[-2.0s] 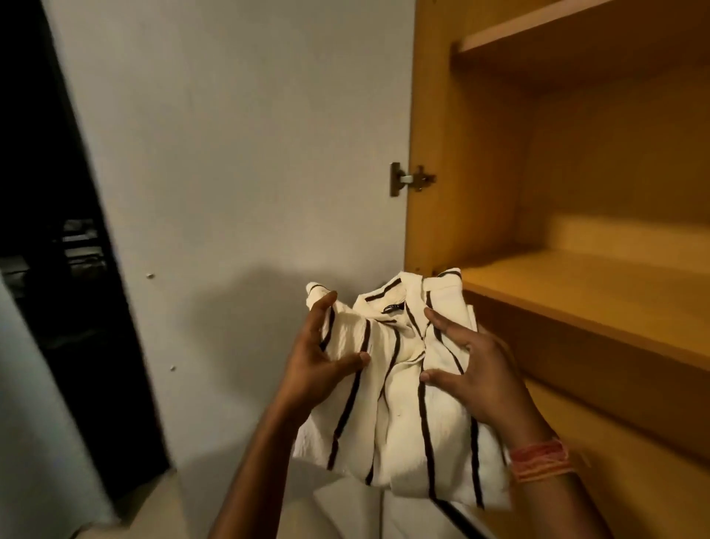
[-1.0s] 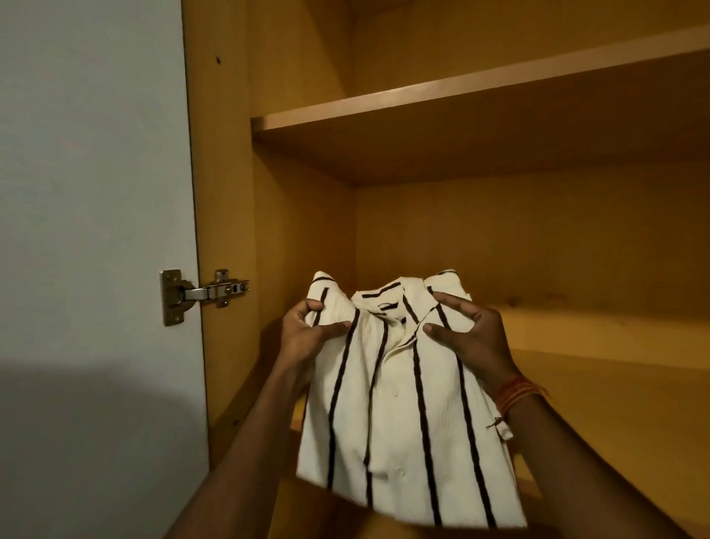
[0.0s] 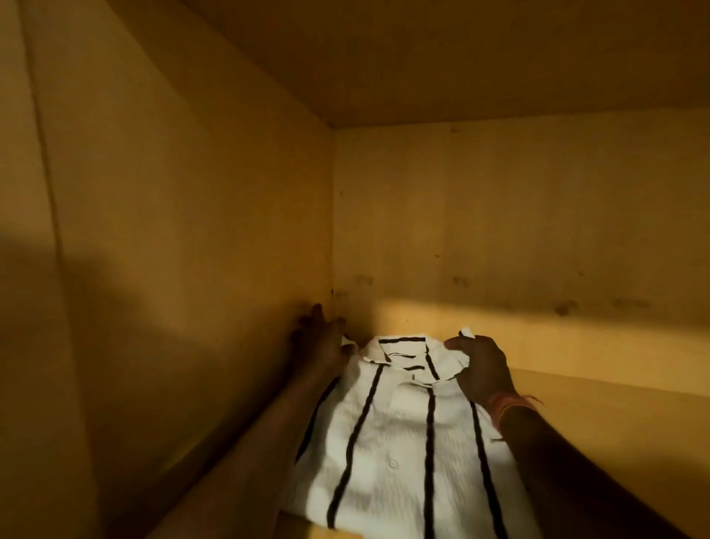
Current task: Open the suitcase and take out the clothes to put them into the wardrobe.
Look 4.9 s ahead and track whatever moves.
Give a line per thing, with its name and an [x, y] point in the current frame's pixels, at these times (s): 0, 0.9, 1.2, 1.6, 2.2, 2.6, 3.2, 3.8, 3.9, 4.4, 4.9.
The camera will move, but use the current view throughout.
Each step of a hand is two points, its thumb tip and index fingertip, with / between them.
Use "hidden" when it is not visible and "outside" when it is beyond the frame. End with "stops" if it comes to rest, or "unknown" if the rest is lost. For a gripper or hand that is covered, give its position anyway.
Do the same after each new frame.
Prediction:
white shirt with black stripes: [399, 439] [395, 465] [404, 455] [404, 455] [404, 455] [404, 455] hidden hidden hidden hidden hidden
left hand: [356, 343]/[345, 329] [375, 386]/[352, 366] [383, 387]/[365, 375] [370, 386]/[356, 386] [342, 414]/[326, 427] [267, 521]/[250, 525] unknown
right hand: [465, 376]/[446, 348] [387, 402]/[414, 365] [370, 429]/[391, 379] [362, 430]/[385, 379] [351, 410]/[374, 380] [235, 493]/[274, 465] unknown

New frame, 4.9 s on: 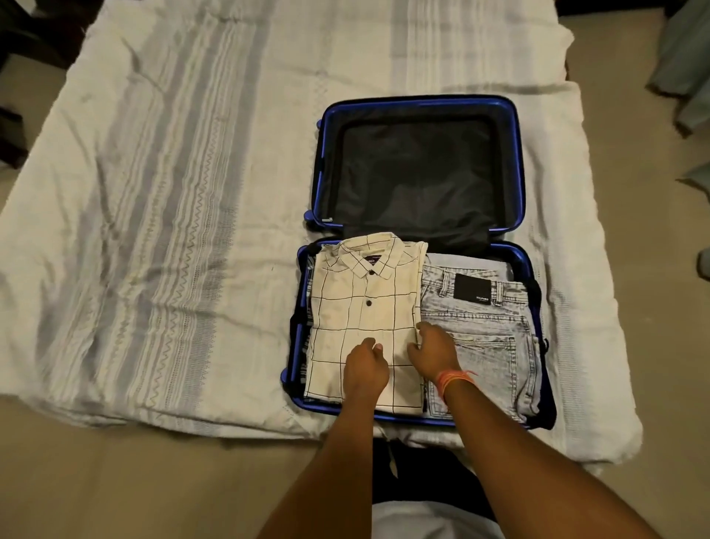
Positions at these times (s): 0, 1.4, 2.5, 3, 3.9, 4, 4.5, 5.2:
cream grid-check shirt: [366, 328] [353, 313] [396, 323] [389, 322] [469, 370] [534, 428] hidden hidden
left hand: [375, 344]/[372, 341] [389, 271]/[397, 286] [361, 299]/[337, 299] [364, 309]/[355, 290] [463, 347]/[462, 304] [518, 391]/[525, 337] unknown
right hand: [412, 343]/[417, 332] [393, 304]/[401, 303] [418, 305]/[416, 269] [401, 321]/[405, 282] [484, 397]/[557, 355] [542, 454]/[655, 430] unknown

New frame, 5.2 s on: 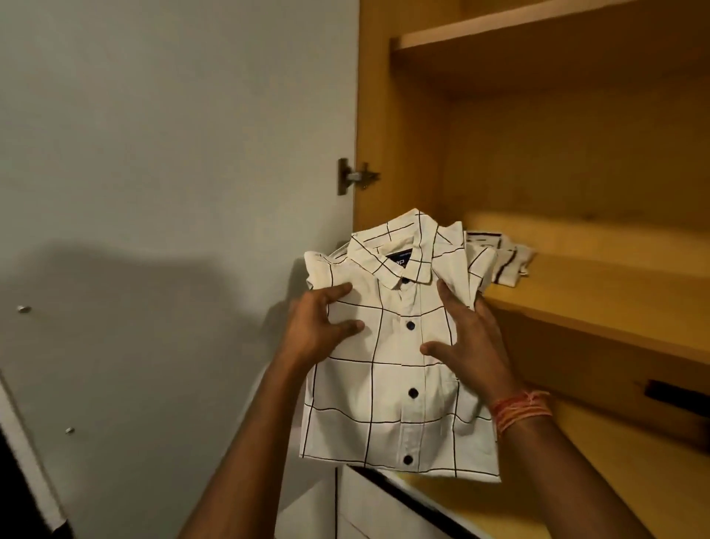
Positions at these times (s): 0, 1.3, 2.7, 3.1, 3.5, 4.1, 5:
cream grid-check shirt: [402, 353] [471, 239] [472, 256] [468, 254] [468, 254] [468, 254] hidden
left hand: [364, 324]/[348, 284] [448, 194]/[445, 177] [462, 248]/[451, 247] [458, 247]/[449, 247] [440, 248]/[430, 258] [387, 304]/[373, 300] outside
right hand: [421, 342]/[443, 271] [506, 213]/[521, 184] [464, 255]/[478, 252] [447, 255]/[461, 243] [441, 260]/[458, 248] [395, 283]/[393, 270] outside

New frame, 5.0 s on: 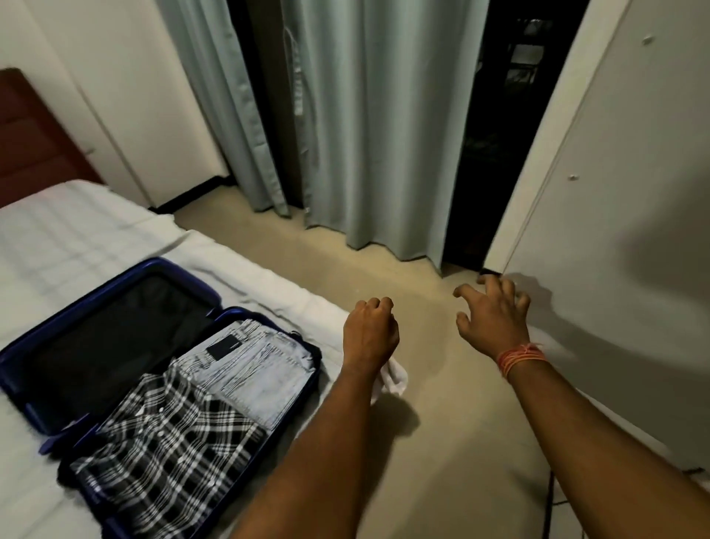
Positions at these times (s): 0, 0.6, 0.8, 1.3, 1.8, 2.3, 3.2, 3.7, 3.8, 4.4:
black and white plaid shirt: [166, 456] [166, 456] [166, 456] [166, 456] [166, 456] [164, 451] [152, 457] [130, 481] [123, 480] [156, 458]
left hand: [387, 317]/[388, 309] [219, 364]/[221, 358] [189, 384]/[192, 383] [180, 399]/[180, 398] [175, 424]/[175, 422] [181, 393]/[181, 412] [170, 423]/[170, 422] [65, 473]/[105, 451] [44, 460]/[99, 441] [116, 423]/[118, 412]
right hand: [463, 312]/[458, 289] [267, 353]/[258, 338] [236, 366]/[225, 353] [209, 381]/[201, 374] [203, 407]/[208, 393] [182, 428]/[184, 420] [121, 426]/[152, 385] [117, 489]/[96, 471] [108, 485]/[106, 460] [75, 416]/[80, 435]

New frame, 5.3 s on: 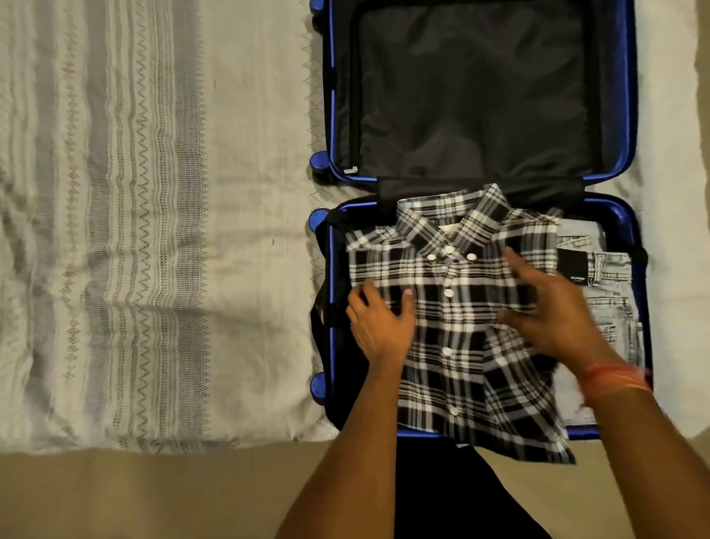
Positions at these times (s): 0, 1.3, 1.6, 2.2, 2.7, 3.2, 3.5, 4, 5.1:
black and white plaid shirt: [455, 322] [491, 342] [527, 343] outside hidden hidden hidden hidden hidden
left hand: [412, 292]/[369, 280] [443, 315]/[453, 268] [496, 307]/[514, 243] outside unknown
right hand: [502, 317]/[510, 246] [523, 323]/[517, 278] [564, 348]/[625, 279] unknown

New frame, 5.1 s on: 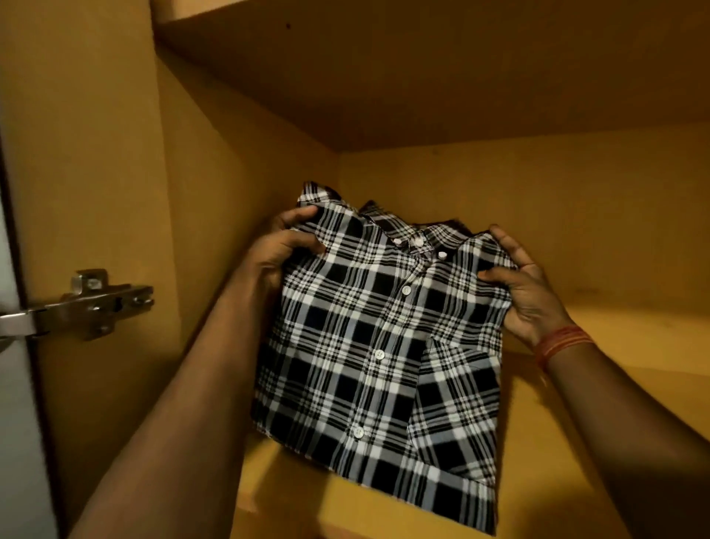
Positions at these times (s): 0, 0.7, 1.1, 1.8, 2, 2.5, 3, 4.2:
black and white plaid shirt: [386, 350] [405, 388] [401, 387] [382, 386] [390, 382] [391, 389] [391, 389] hidden
left hand: [322, 253]/[321, 212] [356, 328]/[351, 312] [350, 315]/[346, 310] [294, 376]/[289, 363] [342, 357]/[339, 329] [400, 369]/[375, 359] [377, 379]/[358, 364] unknown
right hand: [475, 278]/[484, 231] [455, 337]/[460, 323] [448, 336]/[454, 324] [395, 441]/[394, 365] [396, 441]/[392, 361] [378, 430]/[393, 365] [379, 442]/[391, 370] unknown

